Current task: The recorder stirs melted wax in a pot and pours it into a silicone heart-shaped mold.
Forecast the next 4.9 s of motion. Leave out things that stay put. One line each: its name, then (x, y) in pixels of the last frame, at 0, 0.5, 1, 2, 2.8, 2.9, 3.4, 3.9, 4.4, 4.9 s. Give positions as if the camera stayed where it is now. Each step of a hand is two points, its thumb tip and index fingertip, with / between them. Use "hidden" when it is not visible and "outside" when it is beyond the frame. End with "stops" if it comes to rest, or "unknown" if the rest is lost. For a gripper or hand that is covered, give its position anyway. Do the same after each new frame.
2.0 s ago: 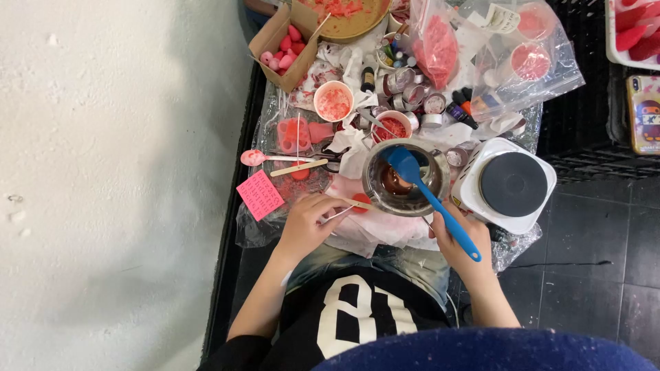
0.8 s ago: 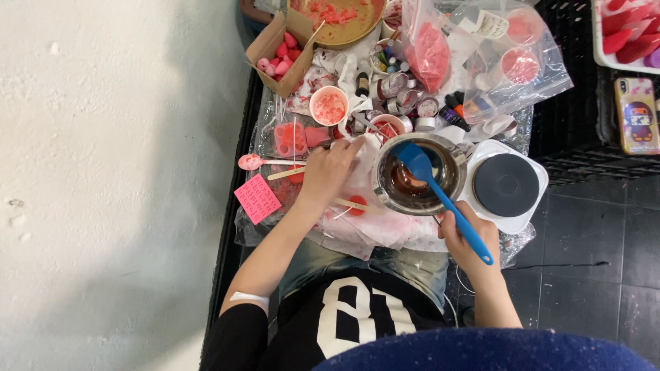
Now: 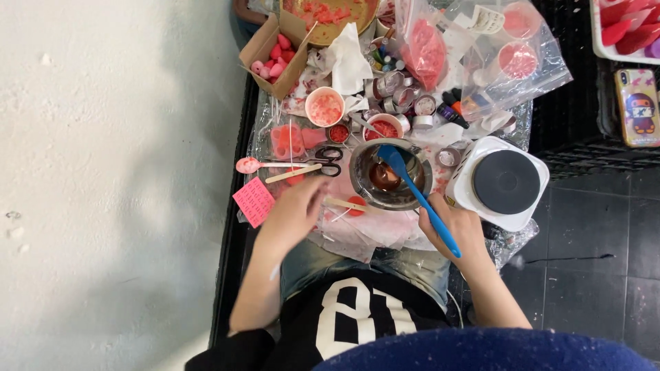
steel melting pot: (391, 174) (376, 178) stops
blue silicone spatula: (418, 196) (408, 200) (406, 199) (407, 206) (406, 208) (406, 207) (407, 210) stops
left hand: (324, 195)/(329, 178) (355, 222)/(336, 201) (356, 215)/(342, 200) (352, 204)/(348, 199) (355, 199)/(352, 194) stops
right hand: (421, 209)/(430, 207) (407, 209)/(423, 210) (408, 206)/(423, 209) (407, 210)/(421, 212) stops

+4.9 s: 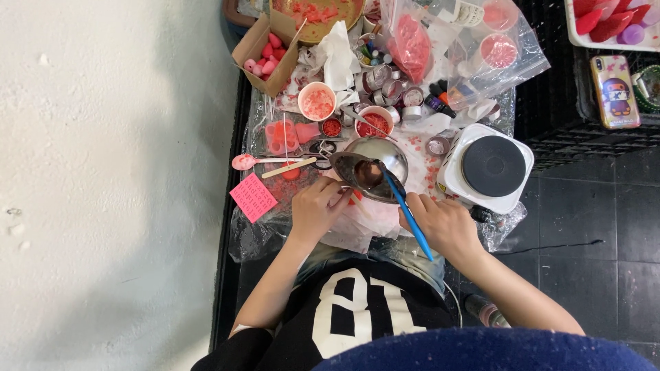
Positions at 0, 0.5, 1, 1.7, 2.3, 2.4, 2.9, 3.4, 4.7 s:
steel melting pot: (371, 169) (372, 169) (373, 169) (371, 168) (372, 169) (371, 170) (378, 168) (399, 162) (397, 176)
blue silicone spatula: (405, 206) (407, 207) (407, 207) (406, 206) (406, 204) (406, 204) (410, 191) (428, 182) (421, 196)
right hand: (402, 207)/(422, 210) (404, 207)/(423, 210) (404, 207)/(423, 209) (402, 206)/(424, 210) (405, 204)/(422, 208) (405, 204)/(422, 208) (410, 199)/(422, 199) (432, 190)/(425, 204) (429, 204)/(418, 218)

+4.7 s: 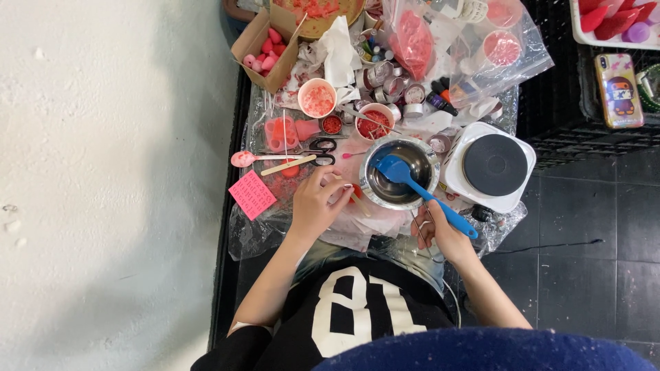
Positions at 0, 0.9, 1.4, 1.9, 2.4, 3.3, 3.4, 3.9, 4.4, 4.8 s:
small clear mold with red wax: (354, 193) (355, 193) (350, 195) (348, 194) (348, 195) (347, 198) (346, 198) (337, 198) (317, 201) (294, 204)
wooden craft stick with wick: (356, 197) (356, 197) (350, 193) (348, 191) (347, 190) (349, 193) (348, 193) (340, 195) (319, 198) (298, 201)
left hand: (351, 190)/(345, 185) (352, 191)/(346, 185) (354, 195)/(351, 187) (346, 211)/(336, 179) (354, 211)/(342, 178) (352, 208)/(346, 184) (352, 209)/(346, 185) (343, 207)/(337, 184) (329, 207)/(320, 184) (314, 210)/(304, 185)
right hand: (432, 202)/(420, 215) (458, 203)/(466, 191) (355, 196)/(358, 178) (358, 194)/(357, 183) (352, 197)/(351, 180) (353, 194)/(353, 187) (353, 194)/(353, 188) (342, 195)/(343, 188) (325, 197)/(323, 189) (306, 198)/(306, 189)

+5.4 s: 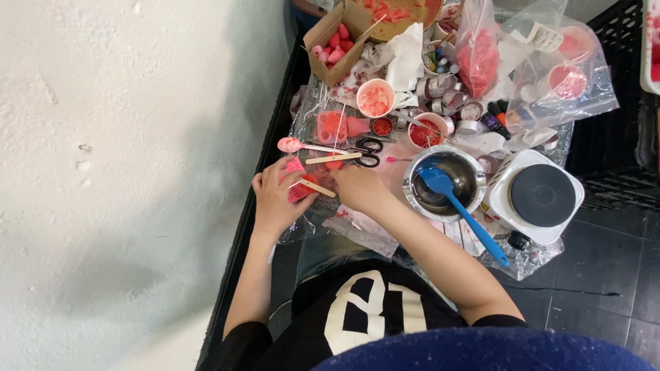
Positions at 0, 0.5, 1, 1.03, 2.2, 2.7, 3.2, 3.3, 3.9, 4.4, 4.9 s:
steel melting pot: (444, 183) (444, 183) (444, 183) (444, 183) (444, 183) (444, 183) (444, 183) (444, 183) (444, 183) (438, 185) (424, 183)
blue silicone spatula: (461, 211) (461, 211) (461, 211) (461, 211) (461, 211) (461, 211) (461, 211) (461, 211) (461, 210) (467, 199) (496, 217)
small clear mold with red wax: (305, 188) (293, 187) (290, 187) stops
wooden craft stick with wick: (317, 188) (301, 188) (296, 187) (296, 187) (287, 183) stops
left hand: (315, 196)/(303, 175) (305, 195)/(291, 177) (305, 195)/(286, 167) (305, 196)/(284, 165) (292, 204)/(276, 190) (301, 227)/(294, 224) (334, 176)/(323, 149) (338, 175)/(330, 144) (342, 163)/(330, 143) (393, 191)/(387, 184) (387, 185)/(380, 189)
right hand: (339, 189)/(338, 182) (326, 192)/(323, 185) (333, 192)/(325, 182) (334, 191)/(326, 182) (313, 183)/(308, 180) (341, 177)/(339, 173) (380, 190)/(378, 183) (398, 194)/(396, 184) (490, 247)/(489, 223) (481, 198)/(480, 192) (516, 225)/(518, 222)

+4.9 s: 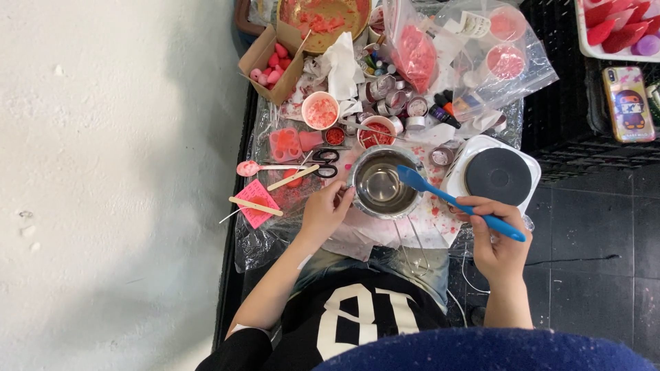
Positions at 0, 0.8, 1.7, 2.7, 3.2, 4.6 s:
blue silicone spatula: (459, 204) (455, 205) (434, 165) (452, 162) (388, 114) (372, 131)
left hand: (353, 190)/(349, 195) (350, 199)/(342, 204) (319, 201)/(313, 203) (288, 176)/(283, 175) (292, 177)/(287, 175) (289, 173)/(285, 172)
right hand: (476, 210)/(477, 207) (473, 207)/(475, 204) (490, 169)/(479, 166) (504, 178)/(493, 172) (393, 156)/(387, 142) (404, 239)/(407, 242)

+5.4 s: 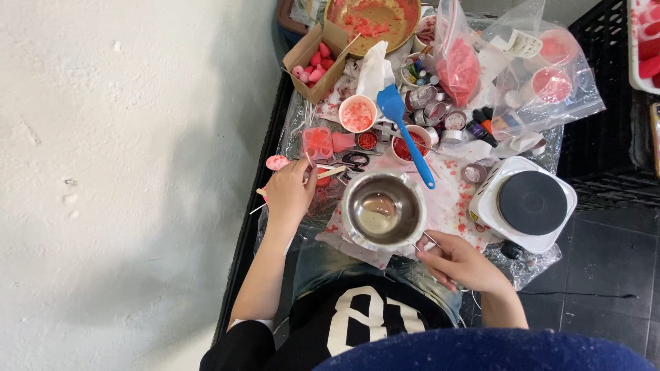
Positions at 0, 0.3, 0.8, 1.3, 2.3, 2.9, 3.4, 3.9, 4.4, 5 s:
steel melting pot: (384, 210) (366, 163) (341, 148) (335, 145) (330, 147) (323, 148) (319, 150) stops
right hand: (419, 254)/(407, 246) (389, 215)/(393, 212) (370, 193)/(378, 187) (367, 187)/(375, 180) (362, 187)/(370, 178) (362, 184)/(368, 174) stops

